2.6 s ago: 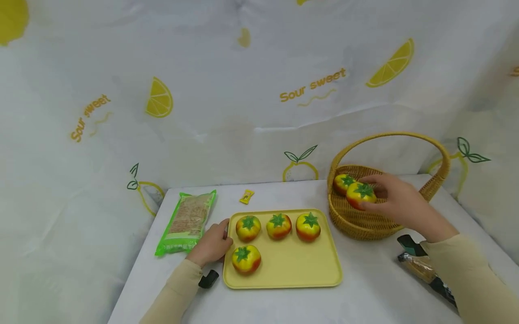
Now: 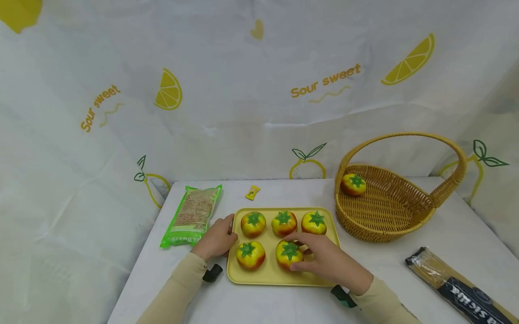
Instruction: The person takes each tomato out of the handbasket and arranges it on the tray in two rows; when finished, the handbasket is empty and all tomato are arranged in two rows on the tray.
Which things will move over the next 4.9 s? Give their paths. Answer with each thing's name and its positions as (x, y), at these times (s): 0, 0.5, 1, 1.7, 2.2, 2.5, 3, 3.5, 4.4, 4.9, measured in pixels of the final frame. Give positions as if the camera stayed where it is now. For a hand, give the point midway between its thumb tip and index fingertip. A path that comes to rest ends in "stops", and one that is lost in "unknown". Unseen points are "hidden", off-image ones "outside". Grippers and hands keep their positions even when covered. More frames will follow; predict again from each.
yellow-red tomato with green top: (354, 184) (354, 184) (354, 184) (354, 184) (354, 184) (354, 184) (354, 183) (354, 184) (360, 188) (353, 204)
right hand: (292, 256) (292, 255) (295, 252) (320, 230) (360, 191) (365, 181) (365, 182) (361, 184) (366, 188) (360, 204)

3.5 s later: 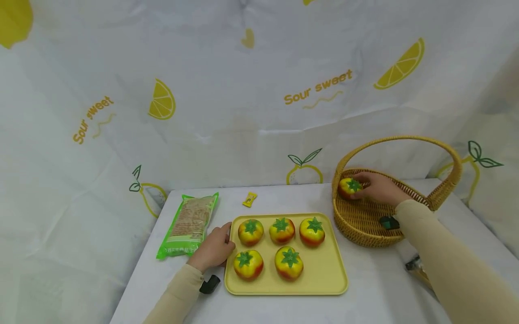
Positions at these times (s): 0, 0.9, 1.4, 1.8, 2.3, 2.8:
yellow-red tomato with green top: (351, 188) (357, 193) (350, 209) (335, 236) (325, 259) (323, 264)
right hand: (358, 187) (363, 192) (357, 209) (342, 235) (329, 258) (328, 264)

